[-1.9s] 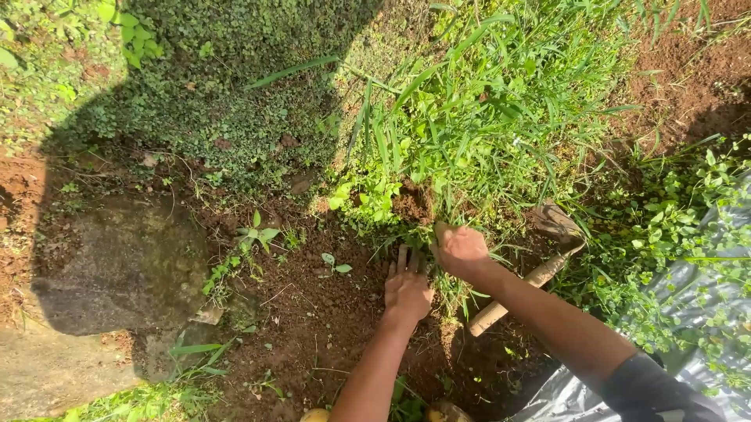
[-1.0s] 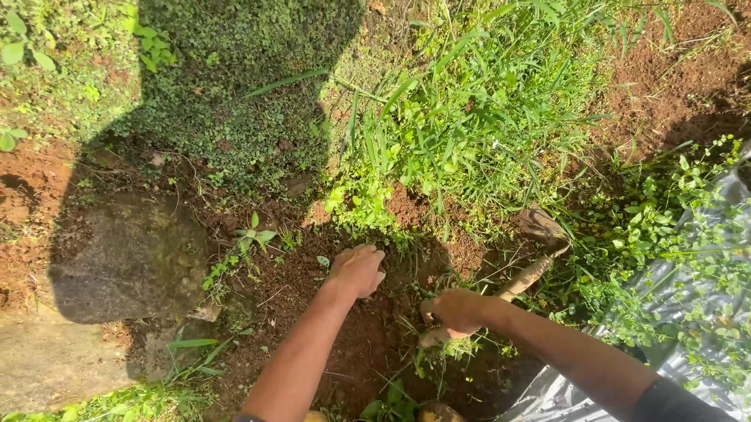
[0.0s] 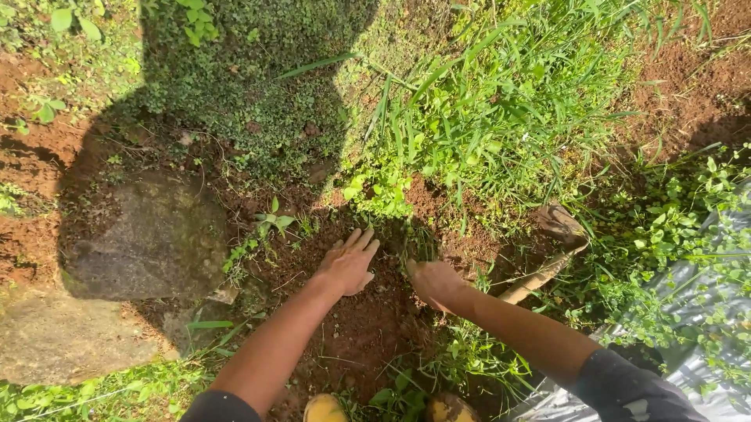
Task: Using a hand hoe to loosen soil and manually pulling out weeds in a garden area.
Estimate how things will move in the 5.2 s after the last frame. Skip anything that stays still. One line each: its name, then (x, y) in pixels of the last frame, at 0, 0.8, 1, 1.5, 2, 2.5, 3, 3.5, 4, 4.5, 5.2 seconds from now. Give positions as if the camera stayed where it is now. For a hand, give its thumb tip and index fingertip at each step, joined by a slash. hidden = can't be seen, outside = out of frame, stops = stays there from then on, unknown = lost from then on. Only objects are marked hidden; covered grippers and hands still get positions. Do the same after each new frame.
left hand: (369, 275)/(376, 243) (363, 284)/(366, 256) (362, 283)/(368, 256) (369, 285)/(376, 257) (369, 291)/(373, 263) (369, 292)/(373, 265) (365, 293)/(370, 266) (364, 296)/(370, 266) (368, 292)/(371, 264) (367, 291)/(372, 265) (356, 271)/(359, 241)
right hand: (419, 280)/(420, 278) (419, 241)/(430, 246) (424, 294)/(437, 300) (437, 252)/(438, 246) (424, 260)/(434, 251) (415, 268)/(416, 263) (410, 253)/(417, 251) (408, 234)/(415, 215) (396, 270)/(413, 268) (401, 225)/(409, 205) (410, 264)/(420, 258)

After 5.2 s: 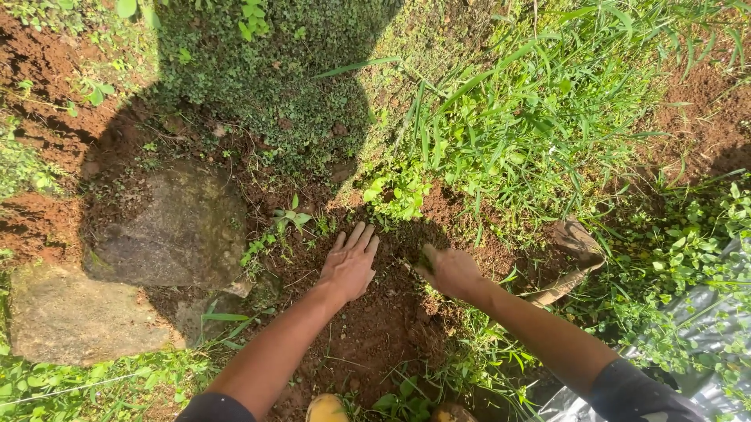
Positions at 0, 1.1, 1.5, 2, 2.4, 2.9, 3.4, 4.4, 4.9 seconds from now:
left hand: (369, 273)/(374, 243) (368, 275)/(374, 244) (367, 276)/(373, 244) (367, 278)/(372, 244) (367, 277)/(374, 243) (365, 278)/(372, 244) (363, 280)/(372, 245) (362, 275)/(372, 246) (347, 263)/(362, 235)
right hand: (423, 270)/(432, 264) (407, 226)/(420, 215) (410, 239)/(426, 218) (397, 233)/(406, 235) (387, 226)/(402, 221) (391, 231)/(415, 230) (395, 233)/(400, 224) (401, 250)/(410, 248) (397, 235)/(400, 225)

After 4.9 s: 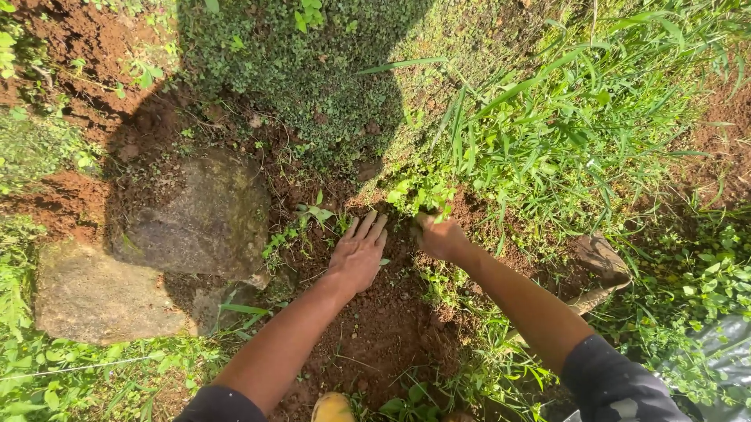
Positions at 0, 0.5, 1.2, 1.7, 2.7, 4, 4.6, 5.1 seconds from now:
clump of grassy weeds: (499, 352) (499, 352) (499, 352) (499, 352) (499, 352) (499, 352) (487, 369) (504, 355)
left hand: (367, 262)/(383, 235) (368, 262)/(381, 233) (369, 266)/(381, 237) (365, 266)/(381, 237) (367, 268)/(385, 237) (389, 283)/(403, 255) (388, 282)/(425, 266) (409, 291)/(421, 263)
right hand: (416, 237)/(420, 228) (438, 207)/(419, 208) (402, 234)/(410, 229) (423, 188)/(401, 195) (435, 294)/(440, 288) (438, 267)/(454, 252) (468, 403)/(451, 321) (484, 328)/(463, 302)

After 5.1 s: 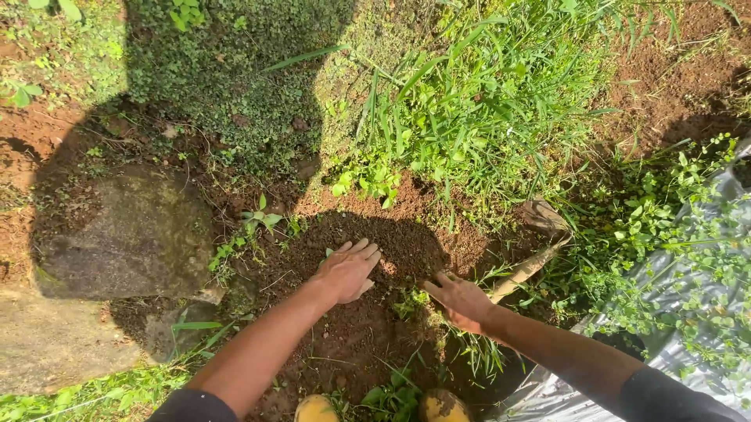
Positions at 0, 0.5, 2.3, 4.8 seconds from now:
clump of grassy weeds: (467, 328) (432, 278) stops
left hand: (369, 283)/(379, 254) (351, 248)/(355, 219) (326, 236)/(345, 204) (306, 227)/(323, 215)
right hand: (448, 307)/(425, 285) (399, 244)/(409, 213) (387, 207)/(368, 183) (388, 215)/(380, 195)

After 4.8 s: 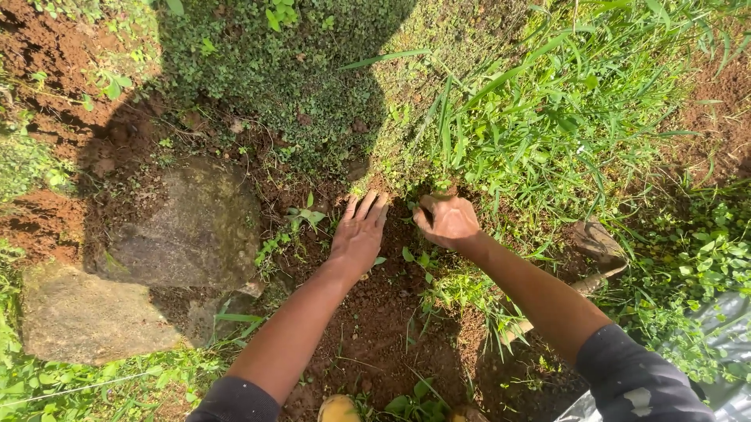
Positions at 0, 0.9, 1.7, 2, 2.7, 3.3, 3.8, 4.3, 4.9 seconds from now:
left hand: (346, 228)/(363, 217) (359, 224)/(365, 218) (358, 246)/(383, 211) (362, 247)/(383, 211) (359, 242)/(384, 210) (364, 242)/(386, 209) (356, 240)/(385, 211) (347, 231)/(378, 211) (350, 227)/(361, 219)
right hand: (431, 225)/(424, 202) (421, 199)/(432, 190) (423, 237)/(434, 235) (439, 208)/(457, 197) (409, 212)/(418, 211) (428, 207)/(439, 203) (421, 203)/(436, 211) (407, 195)/(411, 194) (401, 220)/(406, 222)

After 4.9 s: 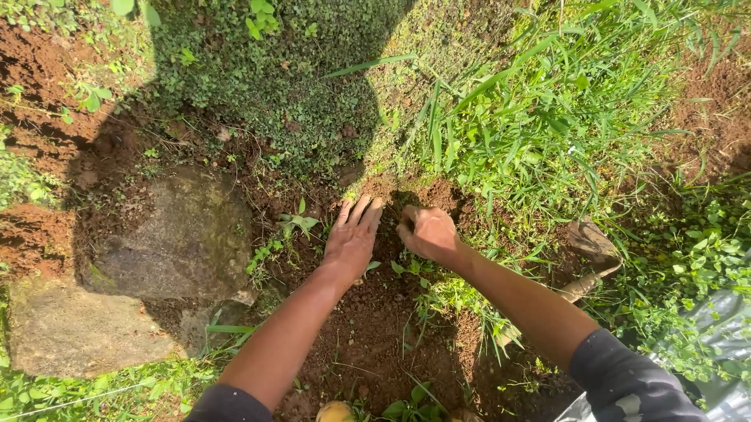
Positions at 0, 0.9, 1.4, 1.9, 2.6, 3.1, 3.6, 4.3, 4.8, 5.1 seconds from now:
left hand: (342, 230)/(353, 221) (363, 196)/(386, 189) (361, 197)/(377, 190) (368, 199)/(382, 193) (367, 197)/(377, 190) (363, 204)/(378, 192) (365, 195)/(382, 190) (378, 206)/(373, 190) (389, 222)/(405, 194) (409, 218)/(422, 177)
right hand: (394, 222)/(399, 224) (460, 196)/(452, 180) (445, 205)/(447, 212) (433, 172)/(442, 157) (449, 184)/(455, 188) (458, 217)/(447, 197) (439, 177)/(444, 141) (470, 255)/(471, 250) (458, 175)/(452, 153) (456, 173)/(455, 159)

